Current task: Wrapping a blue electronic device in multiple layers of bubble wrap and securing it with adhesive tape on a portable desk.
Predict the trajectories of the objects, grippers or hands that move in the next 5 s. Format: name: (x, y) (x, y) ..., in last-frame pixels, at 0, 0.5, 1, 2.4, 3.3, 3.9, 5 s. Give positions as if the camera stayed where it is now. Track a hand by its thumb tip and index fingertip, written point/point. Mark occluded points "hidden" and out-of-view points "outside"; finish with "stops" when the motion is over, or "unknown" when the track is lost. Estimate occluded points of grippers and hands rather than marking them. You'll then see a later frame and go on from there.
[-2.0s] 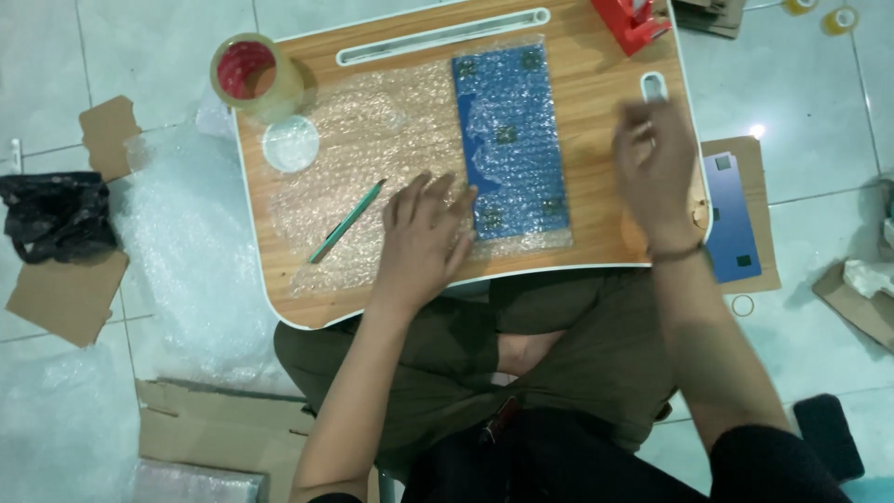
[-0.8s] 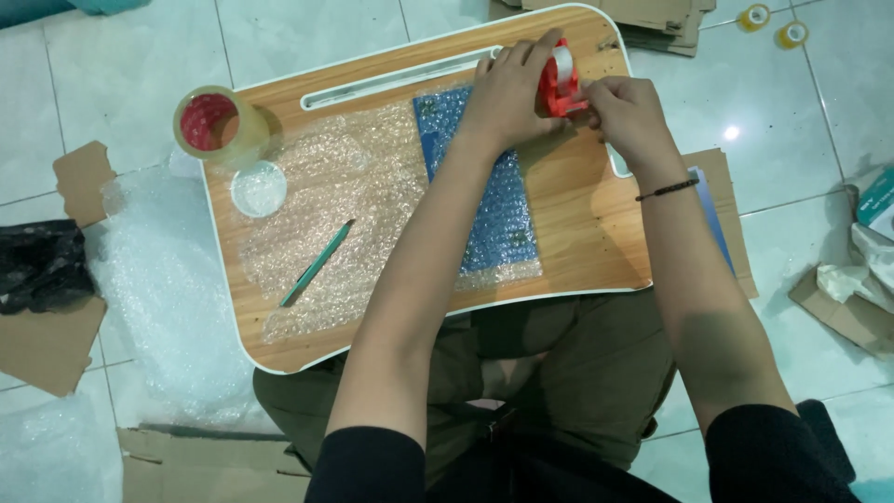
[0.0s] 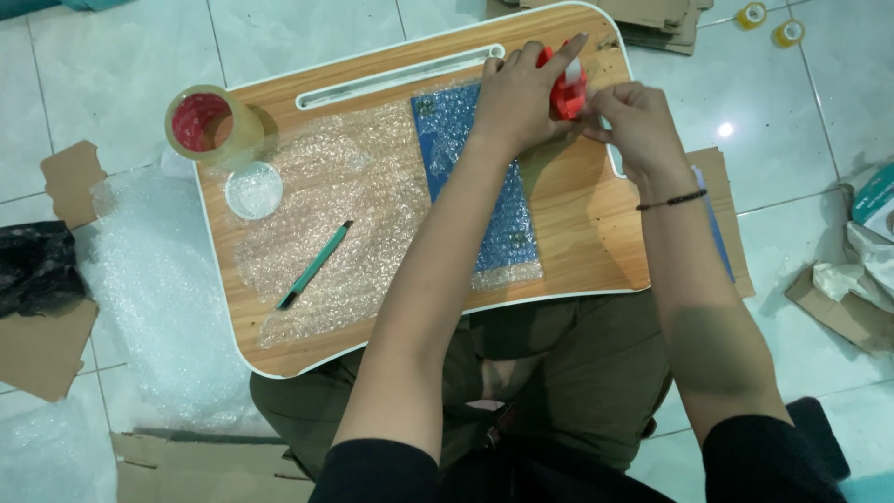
left hand: (590, 124)/(582, 31) (593, 117)/(585, 34) (585, 120)/(587, 33) (470, 233)/(466, 224) (429, 274)/(434, 263) (433, 281)/(436, 267) (411, 284)/(404, 262)
right hand: (597, 96)/(592, 101) (594, 111)/(584, 121) (588, 122)/(590, 133) (481, 238)/(471, 226) (456, 284)/(453, 260) (456, 284)/(450, 257) (453, 283)/(451, 265)

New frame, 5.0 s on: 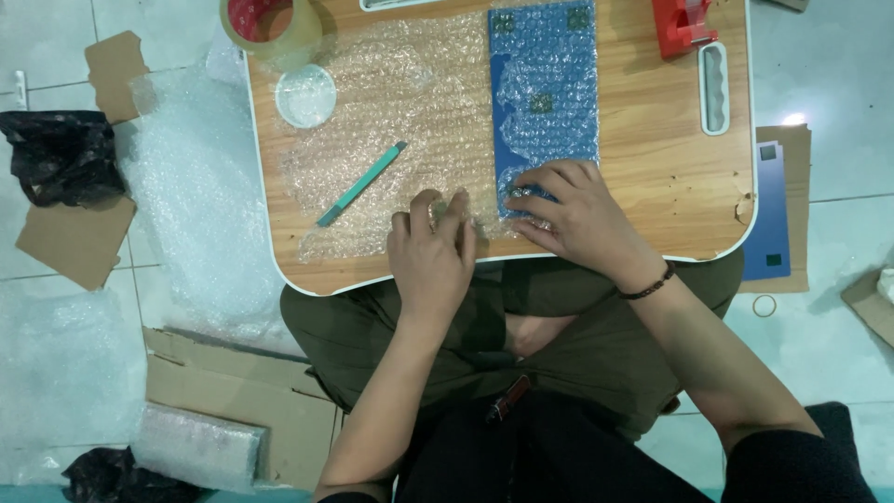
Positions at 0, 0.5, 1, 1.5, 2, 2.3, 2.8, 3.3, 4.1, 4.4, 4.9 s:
left hand: (466, 219)/(462, 195) (463, 212)/(463, 197) (462, 215)/(465, 197) (461, 216)/(463, 197) (609, 113)/(593, 18) (651, 76)/outside (667, 66)/outside (662, 65)/outside (663, 72)/outside (668, 62)/outside (657, 60)/outside
right hand: (509, 224)/(509, 205) (510, 224)/(506, 206) (515, 221)/(500, 205) (522, 223)/(496, 202) (723, 13)/(705, 41) (690, 25)/(677, 51) (697, 36)/(690, 52) (679, 54)/(683, 82) (695, 19)/outside (697, 43)/(749, 1) (677, 58)/(733, 27)

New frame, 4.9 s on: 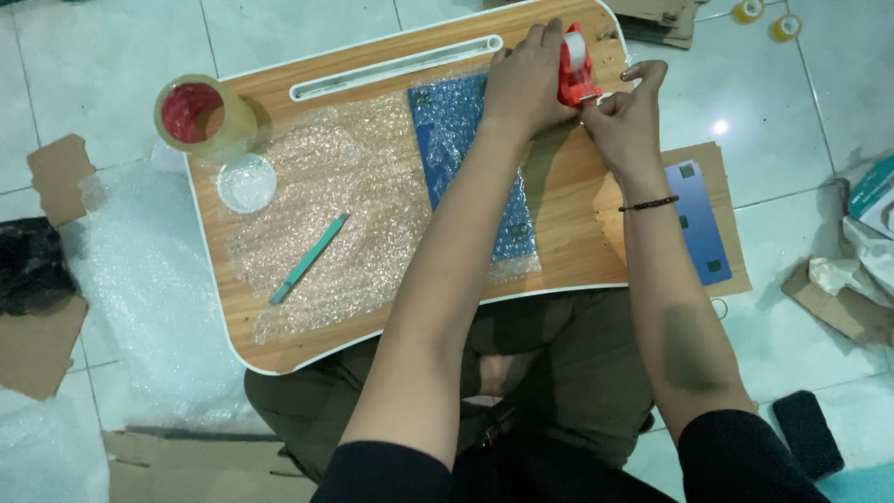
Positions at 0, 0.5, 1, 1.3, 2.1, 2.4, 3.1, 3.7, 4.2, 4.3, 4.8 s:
left hand: (576, 101)/(553, 15) (578, 107)/(592, 4) (594, 84)/(611, 45) (591, 85)/(609, 40) (535, 164)/(520, 148) (465, 165)/(468, 164) (432, 176)/(433, 163) (429, 180)/(429, 173) (430, 182)/(422, 176) (428, 183)/(417, 177) (415, 186)/(414, 177)
right hand: (588, 100)/(629, 70) (597, 104)/(632, 74) (598, 101)/(634, 72) (601, 101)/(635, 75) (531, 154)/(561, 100) (489, 171)/(499, 112) (484, 155)/(493, 110) (476, 184)/(458, 165) (473, 188)/(452, 172) (473, 189)/(453, 172) (469, 195)/(450, 178)

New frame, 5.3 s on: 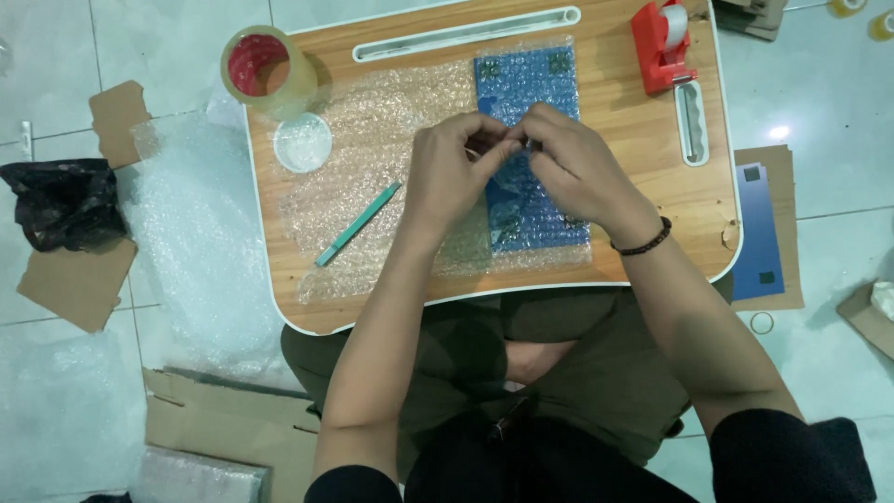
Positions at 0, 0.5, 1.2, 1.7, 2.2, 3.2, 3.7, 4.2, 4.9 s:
teal utility knife: (358, 225) (358, 225) (358, 225) (358, 225) (358, 225) (358, 225) (358, 225) (358, 225) (451, 175)
bubble wrap sheet: (398, 165) (398, 165) (398, 165) (398, 165) (398, 165) (398, 165) (429, 171) (418, 157) (421, 176)
left hand: (513, 149)/(510, 139) (461, 84)/(459, 87) (460, 74)/(463, 80) (473, 78)/(473, 80) (474, 86)/(468, 88) (369, 152)/(358, 141) (299, 225)/(290, 235) stops
right hand: (539, 154)/(516, 156) (515, 103)/(502, 69) (494, 131)/(487, 94) (493, 131)/(490, 105) (494, 132)/(489, 102) (494, 131)/(488, 91) (495, 142)/(496, 104) (414, 219)/(400, 212) (491, 187)/(483, 183)

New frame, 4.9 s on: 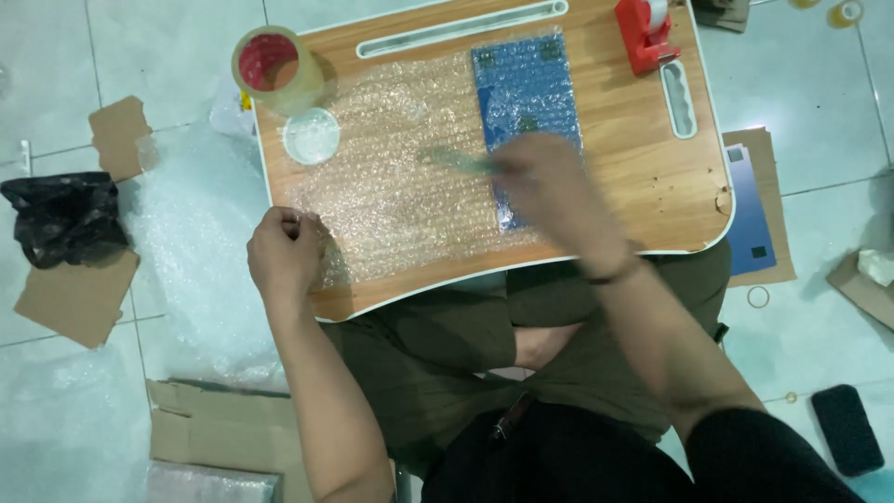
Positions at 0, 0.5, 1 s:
teal utility knife: (461, 162) (679, 166) (683, 173)
bubble wrap sheet: (430, 168) (448, 159) (468, 146)
left hand: (308, 223)/(306, 225) (309, 226)/(310, 226) (325, 145)/(328, 141)
right hand: (500, 173)/(492, 170) (679, 176)/(694, 169) (516, 174)/(515, 130)

